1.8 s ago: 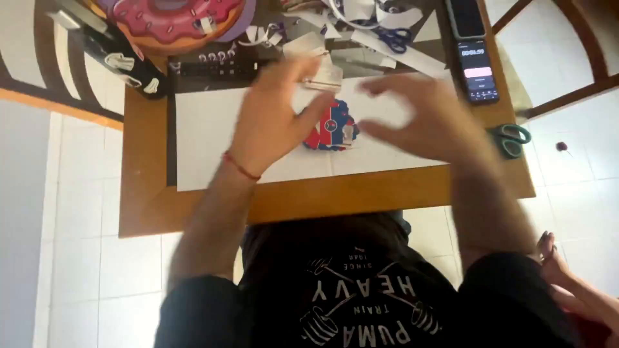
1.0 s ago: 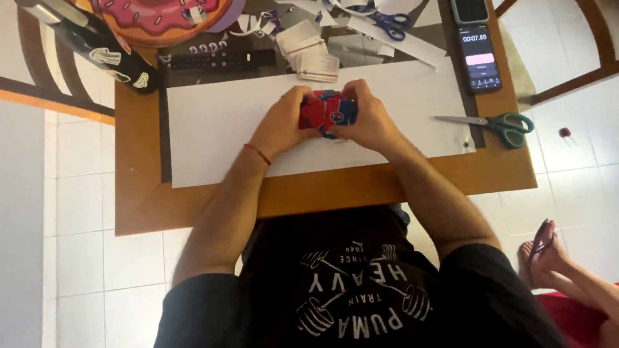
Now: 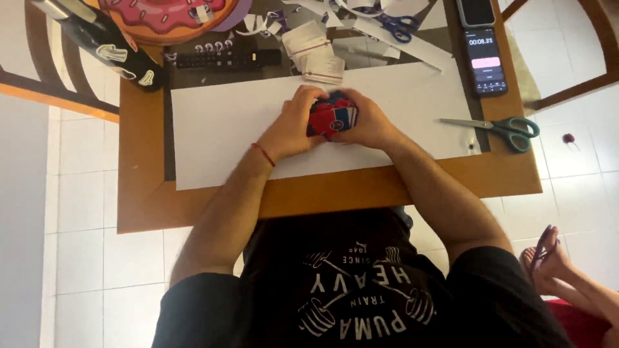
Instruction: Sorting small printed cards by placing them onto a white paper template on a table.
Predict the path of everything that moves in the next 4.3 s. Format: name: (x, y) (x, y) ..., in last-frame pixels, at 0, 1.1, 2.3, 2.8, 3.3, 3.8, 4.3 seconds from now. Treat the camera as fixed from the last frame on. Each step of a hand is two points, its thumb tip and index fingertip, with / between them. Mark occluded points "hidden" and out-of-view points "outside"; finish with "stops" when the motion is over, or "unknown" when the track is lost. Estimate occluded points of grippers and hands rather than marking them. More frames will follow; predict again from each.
left hand: (326, 140)/(327, 99) (341, 130)/(331, 81) (344, 109)/(330, 100) (329, 96)/(320, 99) (320, 95)/(314, 95) (322, 104)/(322, 94) (310, 118)/(319, 93)
right hand: (327, 142)/(335, 93) (331, 133)/(341, 70) (332, 133)/(339, 80) (328, 134)/(331, 95) (330, 133)/(329, 106) (328, 135)/(321, 105) (342, 127)/(334, 102)

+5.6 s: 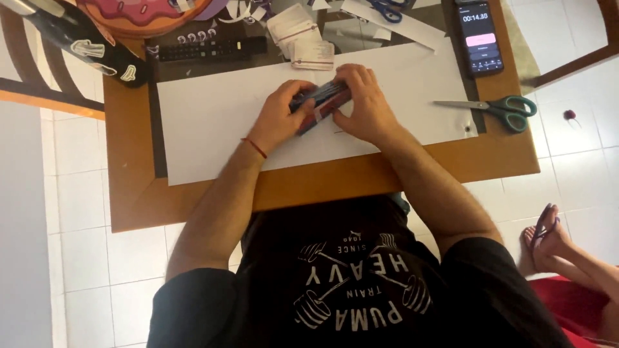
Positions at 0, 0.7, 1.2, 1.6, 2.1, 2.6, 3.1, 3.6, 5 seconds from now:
stack of red and blue cards: (321, 103) (322, 104) (319, 105) (334, 97) (337, 124) (331, 116) (363, 83) (348, 85) (376, 67)
large stack of white printed cards: (301, 40) (301, 40) (301, 40) (301, 40) (301, 40) (301, 40) (301, 40) (312, 39) (328, 83)
left hand: (314, 98)/(315, 86) (299, 88)/(314, 75) (297, 91)/(308, 68) (346, 136)/(325, 72) (345, 140)/(347, 87) (338, 137)/(334, 78) (338, 137)/(312, 78) (318, 69)/(293, 10) (316, 97)/(319, 76)
right hand: (337, 113)/(336, 83) (319, 122)/(317, 91) (323, 120)/(313, 93) (323, 113)/(330, 98) (318, 124)/(310, 110) (334, 111)/(319, 107) (358, 86)/(346, 66) (344, 99)/(335, 79) (366, 86)/(365, 60)

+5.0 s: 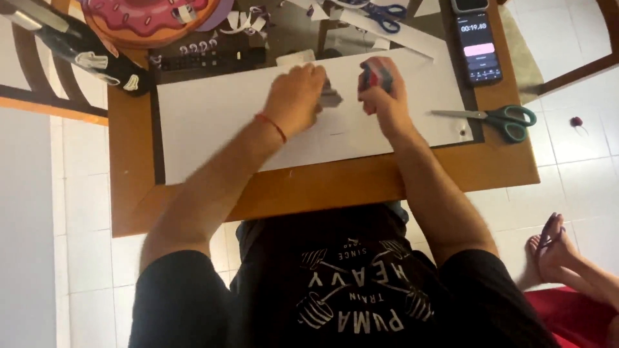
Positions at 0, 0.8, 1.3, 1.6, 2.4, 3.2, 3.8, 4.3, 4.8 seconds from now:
large stack of white printed cards: (327, 95) (306, 106) (312, 108) (310, 107) (313, 107) (343, 133) (337, 143) (333, 145) (332, 158)
small stack of white printed cards: (295, 59) (295, 59) (295, 59) (295, 59) (309, 53) (311, 96) (334, 132) hidden hidden
left hand: (315, 107)/(319, 86) (292, 123)/(301, 88) (311, 127)/(308, 79) (293, 57)/(300, 46) (296, 67)/(308, 63) (307, 91)/(307, 93) (335, 130)/(336, 121) (323, 167)/(328, 112) (313, 177)/(327, 124)
right hand: (364, 97)/(364, 72) (323, 117)/(311, 102) (323, 124)/(312, 77) (325, 120)/(315, 88) (325, 121)/(316, 92) (347, 141)/(345, 131) (338, 155)/(344, 114) (340, 170)/(335, 118) (342, 178)/(329, 137)

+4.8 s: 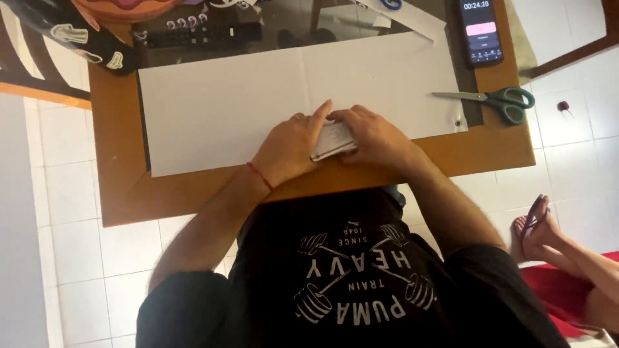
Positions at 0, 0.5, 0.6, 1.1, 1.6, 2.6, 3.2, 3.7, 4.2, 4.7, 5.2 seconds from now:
stack of red and blue cards: hidden hidden hidden (338, 131) (333, 78) (332, 73) (341, 69) (330, 72) (332, 75) (342, 69) (335, 74)
left hand: (315, 159)/(330, 103) (317, 169)/(318, 108) (314, 168)/(315, 109) (325, 173)/(306, 99) (333, 103)/(334, 30) (324, 76)/(307, 56) (300, 82)/(289, 62) (308, 71)/(307, 55) (299, 59)/(297, 49) (302, 65)/(301, 55) (302, 71)/(300, 60)
right hand: (345, 160)/(331, 117) (339, 168)/(323, 133) (341, 165)/(321, 134) (346, 152)/(329, 117) (336, 78)/(322, 82) (317, 83)/(322, 69) (328, 73)/(334, 65) (318, 80)/(323, 73) (319, 82)/(325, 71) (323, 73)/(330, 68) (320, 79)/(325, 66)

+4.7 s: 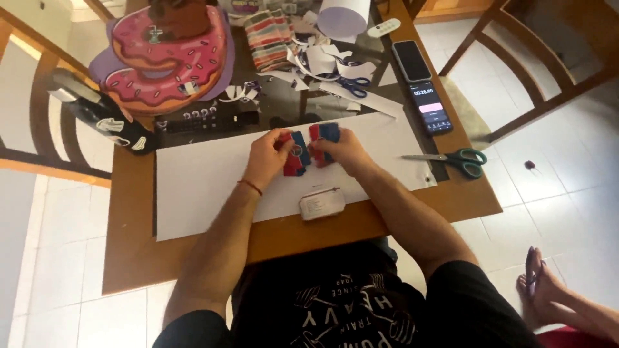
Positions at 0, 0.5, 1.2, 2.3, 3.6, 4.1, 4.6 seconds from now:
stack of red and blue cards: (324, 141) (319, 144) (334, 133) (327, 137) (323, 140) (318, 143) (326, 137)
left hand: (292, 140)/(291, 133) (293, 144)/(290, 137) (294, 151)/(284, 141) (295, 153)/(288, 140) (293, 147)/(287, 141) (300, 144)/(297, 139) (294, 150)/(287, 142)
right hand: (310, 144)/(315, 141) (307, 149)/(311, 140) (321, 132)/(324, 127) (317, 141)/(320, 136) (313, 147)/(316, 139) (307, 154)/(311, 142) (316, 142)/(318, 134)

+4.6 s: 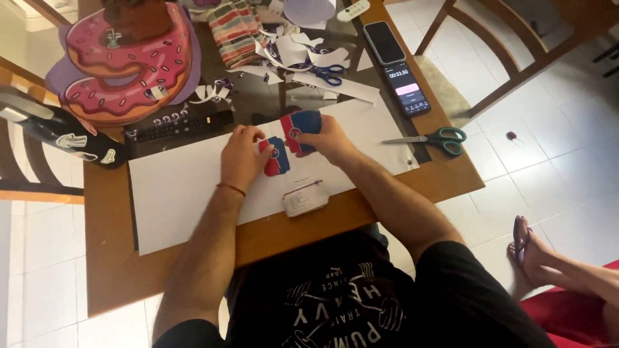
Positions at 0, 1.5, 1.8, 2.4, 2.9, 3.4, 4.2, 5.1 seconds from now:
small pile of red and blue cards: (276, 157) (277, 164) (277, 159) (278, 165) (275, 160) (274, 159) (269, 155) (283, 146)
left hand: (271, 147)/(262, 139) (280, 141)/(276, 134) (275, 148)/(269, 141) (283, 139)/(276, 143) (273, 149)/(266, 140) (290, 168)/(272, 135) (278, 169)/(266, 139) (273, 146)/(279, 131)
right hand: (291, 137)/(293, 128) (281, 152)/(284, 137) (295, 132)/(297, 123) (283, 153)/(286, 137) (294, 138)/(295, 129) (296, 141)/(294, 134) (296, 138)/(288, 132) (300, 161)/(293, 139)

